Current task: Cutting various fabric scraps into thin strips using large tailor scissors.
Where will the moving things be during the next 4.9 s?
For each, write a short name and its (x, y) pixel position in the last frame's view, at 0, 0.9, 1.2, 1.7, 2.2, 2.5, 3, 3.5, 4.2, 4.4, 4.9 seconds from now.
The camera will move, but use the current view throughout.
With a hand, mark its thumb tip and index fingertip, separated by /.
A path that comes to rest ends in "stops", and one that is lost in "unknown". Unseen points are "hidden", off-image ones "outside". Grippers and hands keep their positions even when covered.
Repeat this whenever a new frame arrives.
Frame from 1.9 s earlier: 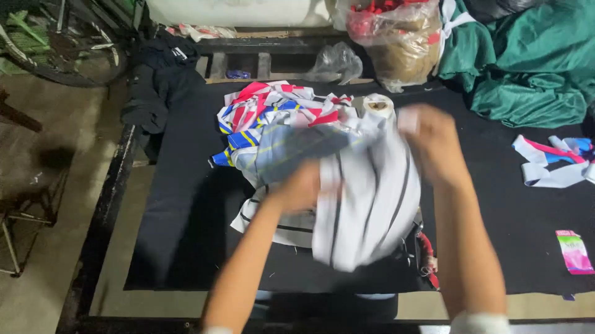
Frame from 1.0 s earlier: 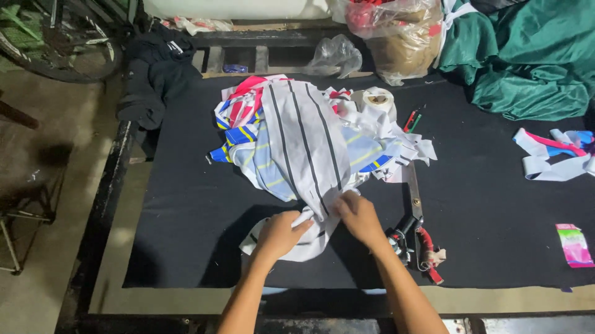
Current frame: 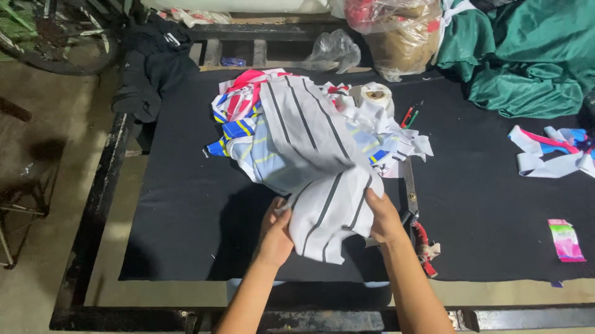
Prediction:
white fabric piece with black stripes: (321, 167) (325, 170) (325, 173) (321, 188) (389, 28) (332, 132) (332, 142) (335, 146) stops
left hand: (290, 211)/(282, 213) (347, 269)/(335, 255) (347, 274)/(339, 252) (329, 233)/(328, 221) unknown
right hand: (369, 192)/(353, 179) (379, 191)/(366, 165) (371, 196)/(360, 178) (343, 184)/(340, 181) (416, 18)/(436, 2) (368, 136)/(370, 143) (347, 193)/(350, 185) (367, 176)/(367, 173) (373, 184)/(374, 166) (379, 184)/(376, 161) (379, 188)/(377, 154)

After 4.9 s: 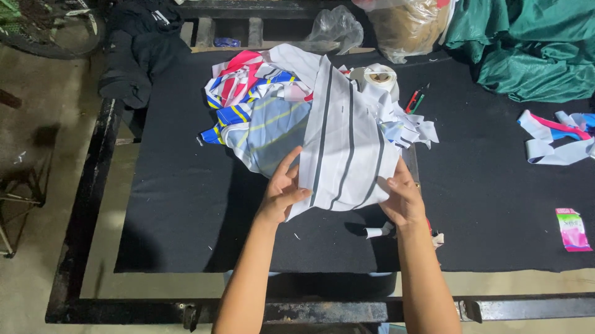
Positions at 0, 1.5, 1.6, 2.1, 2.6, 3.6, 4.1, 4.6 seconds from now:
white fabric piece with black stripes: (341, 137) (342, 142) (342, 142) (343, 143) (344, 143) (338, 143) (329, 142) (331, 145)
left hand: (312, 193)/(300, 147) (314, 179)/(305, 150) (314, 179)/(305, 150) (313, 179)/(306, 150) (314, 179)/(306, 150) (325, 182)/(327, 172) (333, 191)/(327, 175) (329, 196)/(321, 155)
right hand: (384, 180)/(382, 143) (375, 171)/(392, 148) (375, 171)/(392, 148) (376, 171)/(392, 149) (375, 171)/(391, 149) (355, 179)/(357, 163) (340, 200)/(335, 179) (347, 189)/(349, 167)

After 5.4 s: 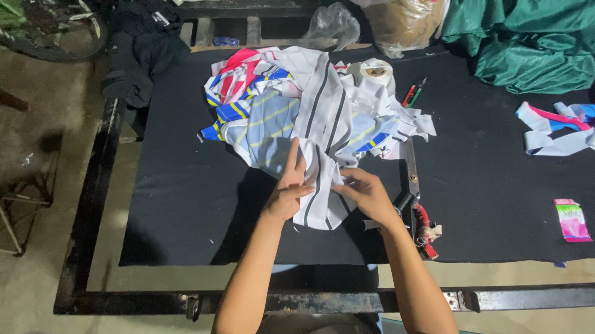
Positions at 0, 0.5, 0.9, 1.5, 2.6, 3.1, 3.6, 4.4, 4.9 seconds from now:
white fabric piece with black stripes: (323, 139) (329, 137) (334, 134) (339, 140) (332, 143) (336, 141) (337, 139) (346, 153) (349, 151)
left hand: (315, 187)/(296, 136) (319, 179)/(299, 146) (334, 193)/(311, 147) (303, 173)/(296, 151) (261, 158)/(251, 143) (261, 162)/(254, 149) (321, 175)/(310, 154) (332, 191)/(337, 194) (307, 171)/(308, 174)
right hand: (333, 187)/(333, 171) (362, 165)/(359, 164) (371, 160)/(368, 159) (379, 169)/(377, 146) (393, 161)/(389, 141) (395, 163)/(392, 141) (383, 166)/(389, 141) (380, 186)/(385, 145) (394, 183)/(402, 136)

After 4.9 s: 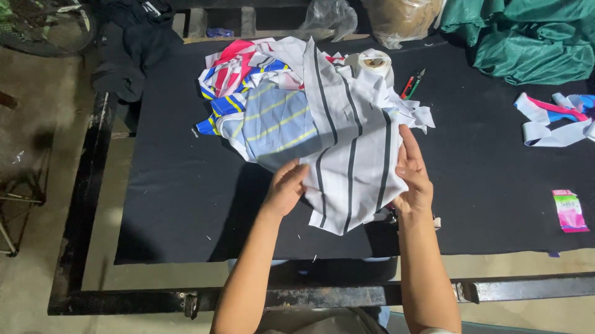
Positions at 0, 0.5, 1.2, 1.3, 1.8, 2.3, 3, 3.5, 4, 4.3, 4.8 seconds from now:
white fabric piece with black stripes: (349, 144) (343, 143) (341, 142) (341, 142) (341, 141) (342, 141) (343, 142) (344, 143) (343, 54) (340, 38) (330, 110)
left hand: (306, 165)/(307, 168) (306, 176)/(290, 161) (306, 176)/(286, 158) (306, 175)/(286, 157) (306, 174)/(286, 157) (304, 171)/(286, 156) (306, 171)/(297, 145) (313, 182)/(306, 157) (304, 78)/(298, 46) (298, 42)/outside (313, 174)/(281, 154)
right hand: (394, 175)/(402, 128) (386, 173)/(400, 128) (382, 170)/(400, 124) (382, 169)/(400, 124) (382, 170)/(400, 125) (384, 168)/(401, 124) (385, 167)/(405, 128) (387, 164)/(399, 132) (397, 45)/(402, 3) (393, 29)/outside (365, 134)/(375, 123)

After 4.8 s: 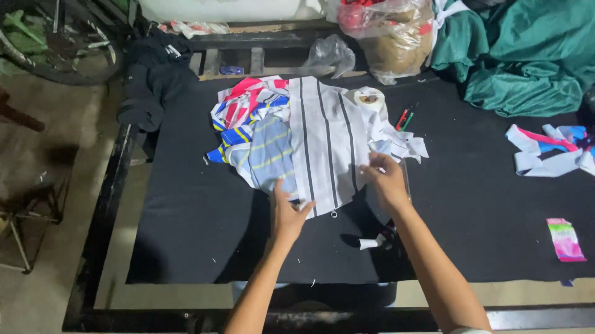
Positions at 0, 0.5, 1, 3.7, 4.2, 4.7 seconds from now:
white fabric piece with black stripes: (327, 144) (334, 154) (325, 184) (435, 185) (365, 124) (321, 160)
left hand: (312, 202)/(283, 183) (326, 226)/(321, 224) (307, 244)/(308, 236) (294, 241)/(300, 225) (310, 190)/(308, 189) (312, 221)/(301, 213)
right hand: (360, 166)/(369, 156) (362, 182)/(359, 184) (357, 248)/(348, 236) unknown

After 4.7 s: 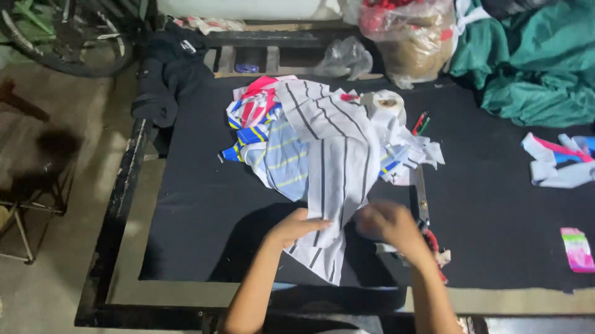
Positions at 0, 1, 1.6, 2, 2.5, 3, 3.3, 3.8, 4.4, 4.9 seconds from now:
white fabric piece with black stripes: (339, 162) (334, 176) (334, 171) (378, 38) (329, 144) (331, 147) (334, 148) (332, 147) stops
left hand: (330, 223)/(315, 214) (333, 258)/(342, 225) (318, 221)/(319, 206) (356, 22)/outside (337, 187)/(333, 185) (332, 191)/(328, 186) (345, 196)/(341, 196) (343, 198)/(340, 188) (335, 201)/(323, 198) (348, 201)/(334, 194)
right hand: (366, 208)/(362, 223) (368, 264)/(355, 264) (358, 224)/(349, 203) (467, 11)/(465, 19) (379, 186)/(377, 183) (377, 196)/(376, 192) (379, 196)/(378, 190) (382, 194)/(381, 190) (382, 194)/(381, 191) (379, 194)/(376, 193)

